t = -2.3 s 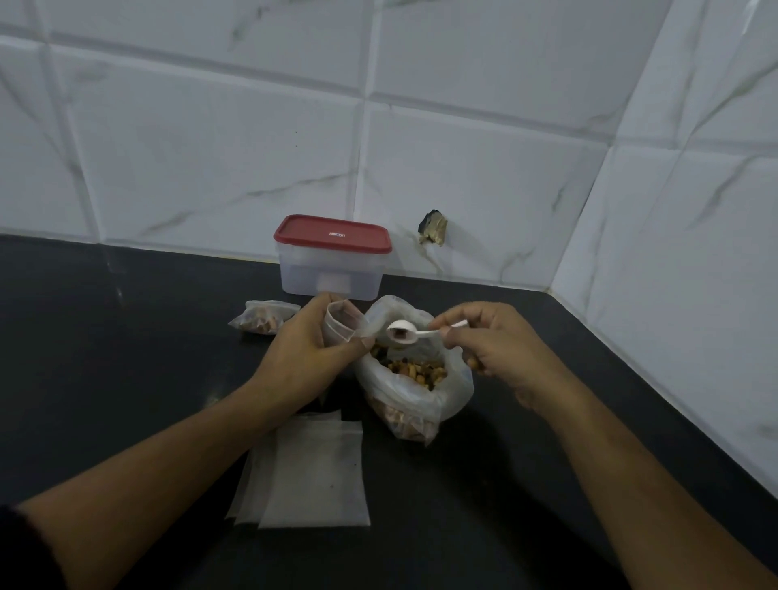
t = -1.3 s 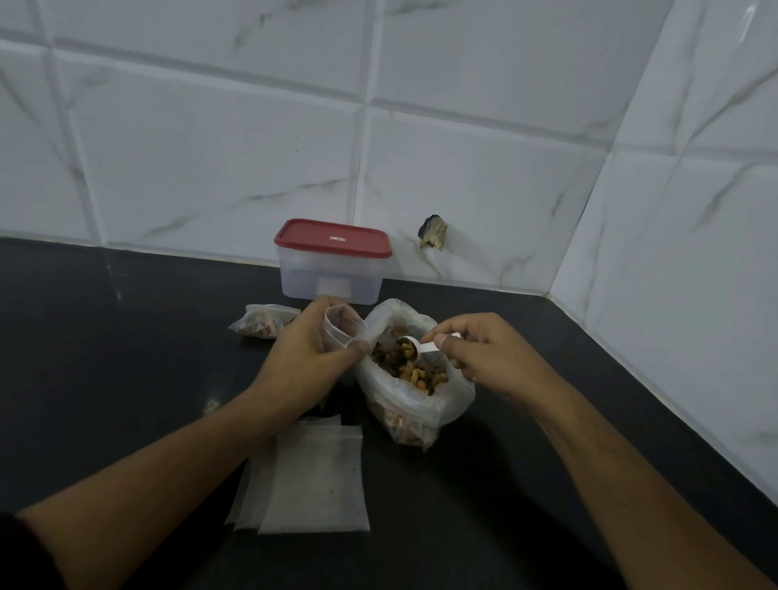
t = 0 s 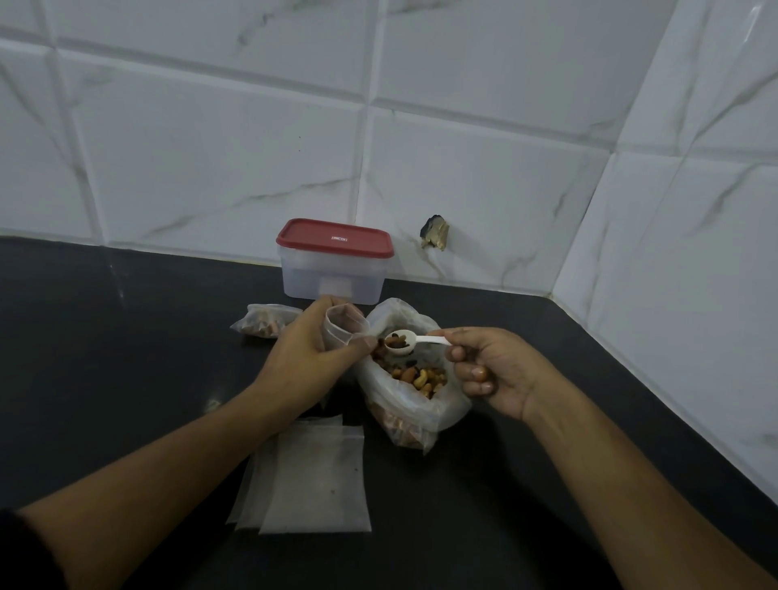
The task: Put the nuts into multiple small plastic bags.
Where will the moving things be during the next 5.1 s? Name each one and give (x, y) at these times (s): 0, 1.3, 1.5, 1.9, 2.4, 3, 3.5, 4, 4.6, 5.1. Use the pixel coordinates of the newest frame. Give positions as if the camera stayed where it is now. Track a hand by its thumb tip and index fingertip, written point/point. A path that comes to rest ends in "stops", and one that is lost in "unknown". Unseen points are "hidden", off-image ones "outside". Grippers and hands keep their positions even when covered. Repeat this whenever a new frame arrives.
white plastic measuring spoon: (418, 339) (405, 354) (409, 352) (421, 317) (369, 336) (371, 337) (420, 308) (425, 364) hidden hidden
small clear zip bag with nuts: (344, 332) (343, 335) (344, 334) (346, 335) (345, 340) (346, 341) (343, 336) (340, 343) (315, 360) (281, 313)
left hand: (371, 338)/(363, 315) (369, 344)/(363, 317) (371, 339)/(364, 316) (382, 341)/(368, 316) (384, 345)/(369, 324) (383, 345)/(368, 326) (381, 342)/(368, 321) (382, 349)/(370, 323) (310, 318)/(317, 326) (240, 269)/(263, 283)
right hand: (447, 339)/(429, 339) (431, 344)/(410, 350) (439, 343)/(417, 349) (453, 318)/(430, 317) (397, 338)/(376, 332) (400, 335)/(379, 331) (450, 310)/(433, 309) (434, 353)/(424, 349) (362, 322)/(365, 311) (304, 300)/(300, 303)

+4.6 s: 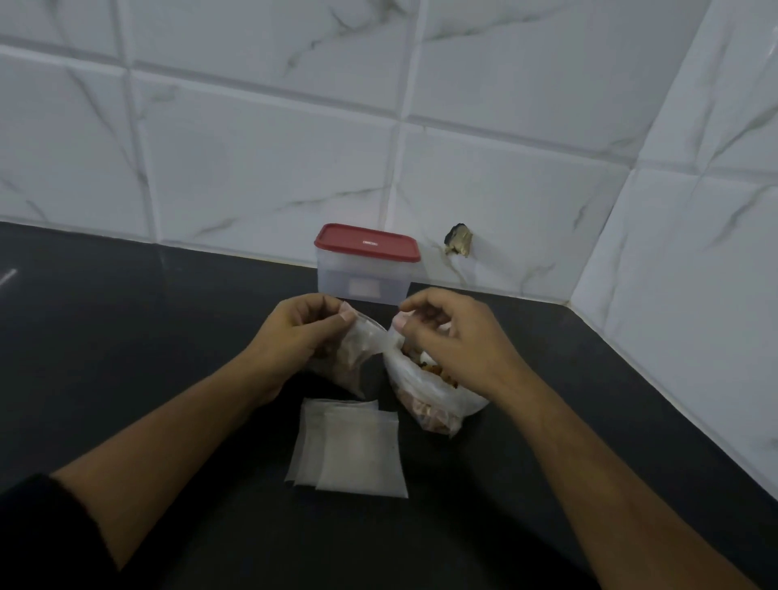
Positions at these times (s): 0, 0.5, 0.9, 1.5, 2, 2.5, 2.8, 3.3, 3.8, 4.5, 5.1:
small clear zip bag with nuts: (355, 349) (327, 307) (326, 313) (342, 320) (336, 340) (346, 323) (351, 302) (335, 334) (322, 303) (337, 326) (335, 352)
left hand: (350, 313)/(356, 320) (294, 267)/(311, 280) (291, 271)/(306, 282) (320, 300)/(324, 303) (322, 319)/(328, 319) (336, 350)/(342, 329) (301, 346)/(325, 324) (324, 314)/(328, 311) (307, 285)/(314, 287) (318, 295)/(330, 301) (333, 326)/(337, 309)
right hand: (399, 317)/(401, 308) (348, 296)/(344, 298) (346, 312)/(341, 313) (370, 303)/(366, 303) (356, 328)/(355, 324) (367, 311)/(363, 314) (374, 289)/(368, 291) (347, 327)/(346, 313) (348, 343)/(345, 312) (363, 308)/(360, 307) (356, 335)/(352, 336)

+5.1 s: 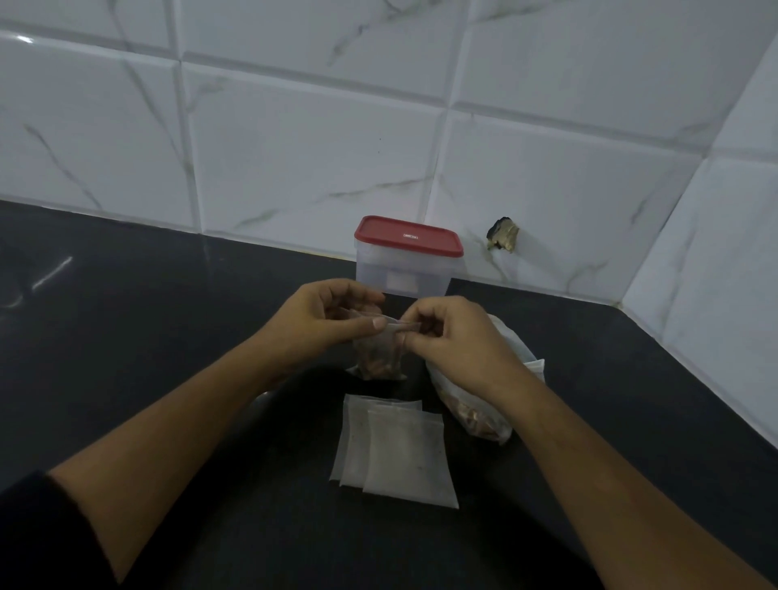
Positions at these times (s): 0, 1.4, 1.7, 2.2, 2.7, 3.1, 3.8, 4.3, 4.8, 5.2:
small clear zip bag with nuts: (379, 349) (392, 315) (389, 314) (389, 317) (388, 320) (387, 324) (386, 323) (388, 314) (394, 305) (406, 317)
left hand: (379, 322)/(381, 304) (373, 291)/(376, 290) (373, 294)/(377, 295) (377, 298)/(377, 297) (380, 299)/(385, 295) (384, 303)/(386, 299) (383, 300)/(383, 301) (375, 293)/(376, 292) (371, 282)/(372, 293) (384, 287)/(385, 296)
right hand: (401, 332)/(397, 332) (414, 294)/(410, 293) (413, 294)/(410, 288) (410, 297)/(408, 292) (403, 300)/(403, 292) (407, 300)/(404, 293) (403, 299)/(403, 295) (412, 291)/(411, 290) (420, 286)/(421, 278) (405, 291)/(408, 289)

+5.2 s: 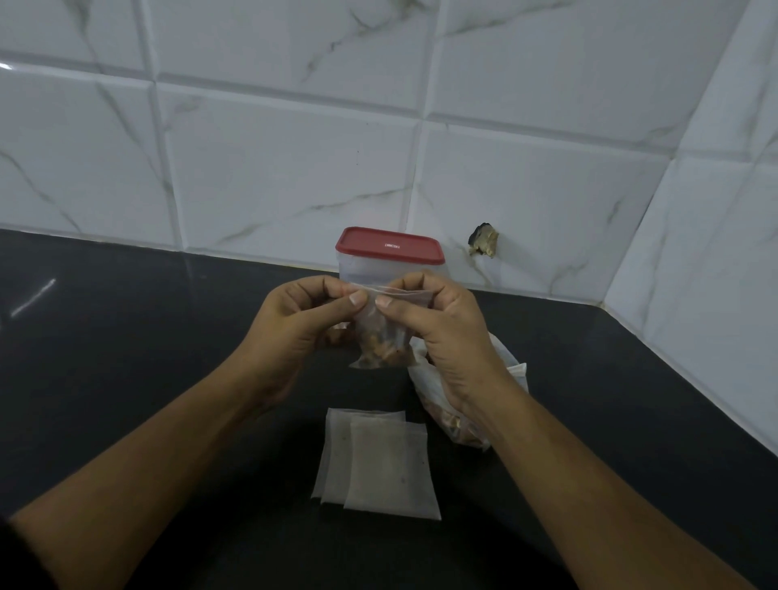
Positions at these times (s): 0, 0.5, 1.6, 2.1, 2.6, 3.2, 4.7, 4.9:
small clear zip bag with nuts: (383, 328) (375, 321) (370, 330) (369, 337) (368, 330) (379, 333) (371, 315) (371, 315)
left hand: (360, 300)/(362, 308) (350, 294)/(351, 305) (363, 310)/(366, 305) (367, 316)/(370, 312) (356, 308)/(355, 309) (360, 308)/(361, 312) (341, 292)/(357, 276) (378, 346)/(376, 308)
right hand: (381, 302)/(383, 300) (400, 303)/(402, 302) (390, 305)/(388, 301) (384, 310)/(381, 307) (390, 305)/(389, 306) (387, 309)/(392, 309) (407, 301)/(403, 301) (407, 303)/(403, 300)

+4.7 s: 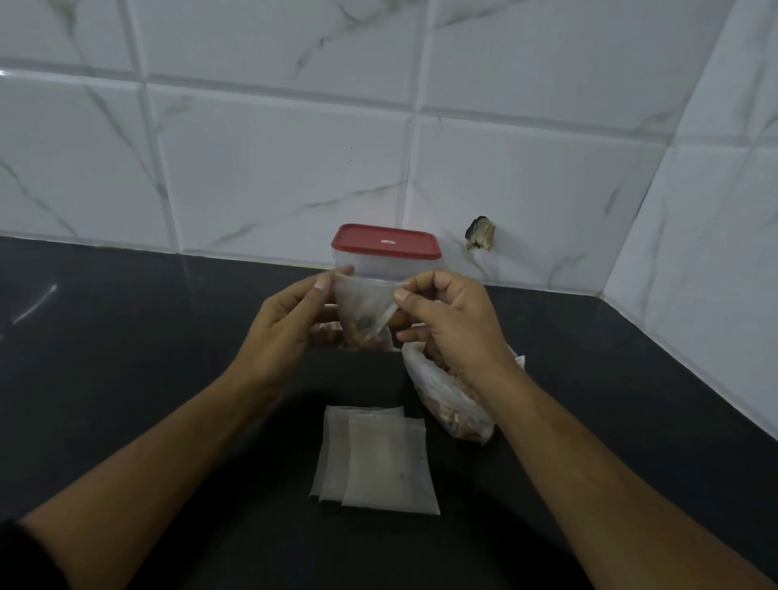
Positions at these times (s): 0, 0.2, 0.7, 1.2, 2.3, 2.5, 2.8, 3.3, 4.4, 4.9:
small clear zip bag with nuts: (366, 311) (365, 311) (335, 306) (341, 309) (337, 299) stops
small empty clear zip bag: (388, 464) (388, 464) (388, 464) (395, 465) (405, 328) (404, 328) (408, 326) (409, 325) (394, 335) (398, 336)
left hand: (336, 289)/(351, 273) (374, 342)/(372, 304) (344, 331)/(333, 309) (335, 326)/(309, 281) (404, 329)/(403, 335) (400, 326)/(400, 337) (388, 326)/(391, 337) (404, 332)/(404, 333) (410, 370)/(395, 304) (430, 380)/(411, 293)
right hand: (402, 296)/(398, 296) (402, 298)/(398, 296) (380, 382)/(384, 374) (377, 425)/(381, 420) (417, 322)/(416, 321) (411, 331)/(411, 320) (427, 327)/(435, 317) (420, 324)/(410, 316) (426, 343)/(398, 323) (413, 336)/(396, 331)

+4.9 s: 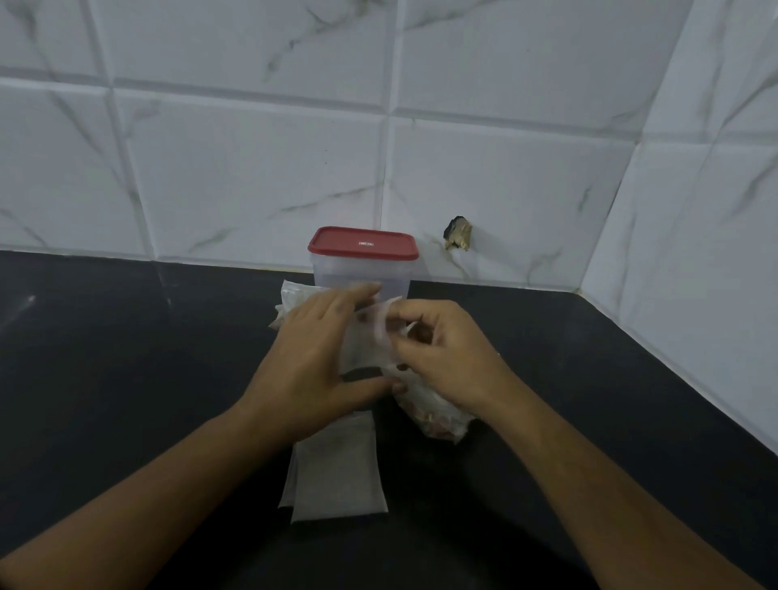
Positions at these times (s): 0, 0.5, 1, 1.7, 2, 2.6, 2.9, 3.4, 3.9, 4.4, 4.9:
white plastic measuring spoon: hidden hidden (453, 362) (466, 338) (435, 332) (419, 349) (432, 344) (451, 369) (445, 348) (451, 348) (454, 342)
small empty clear zip bag: (367, 338) (356, 346) (355, 350) (367, 336) (357, 323) (357, 332) (358, 333) (359, 335) stops
left hand: (401, 381)/(382, 294) (395, 360)/(381, 326) (395, 363)/(375, 326) (397, 349)/(388, 317) (379, 337)/(374, 306) (390, 337)/(378, 312) (391, 339)/(379, 312) stops
right hand: (384, 337)/(366, 333) (371, 328)/(372, 342) (468, 360)/(466, 352) (469, 321)/(468, 324) (448, 326)/(435, 321) (440, 350)/(424, 348) (458, 339)/(442, 340) (483, 358)/(462, 355) (474, 348)/(450, 345) (464, 329)/(447, 343) (481, 328)/(459, 338)

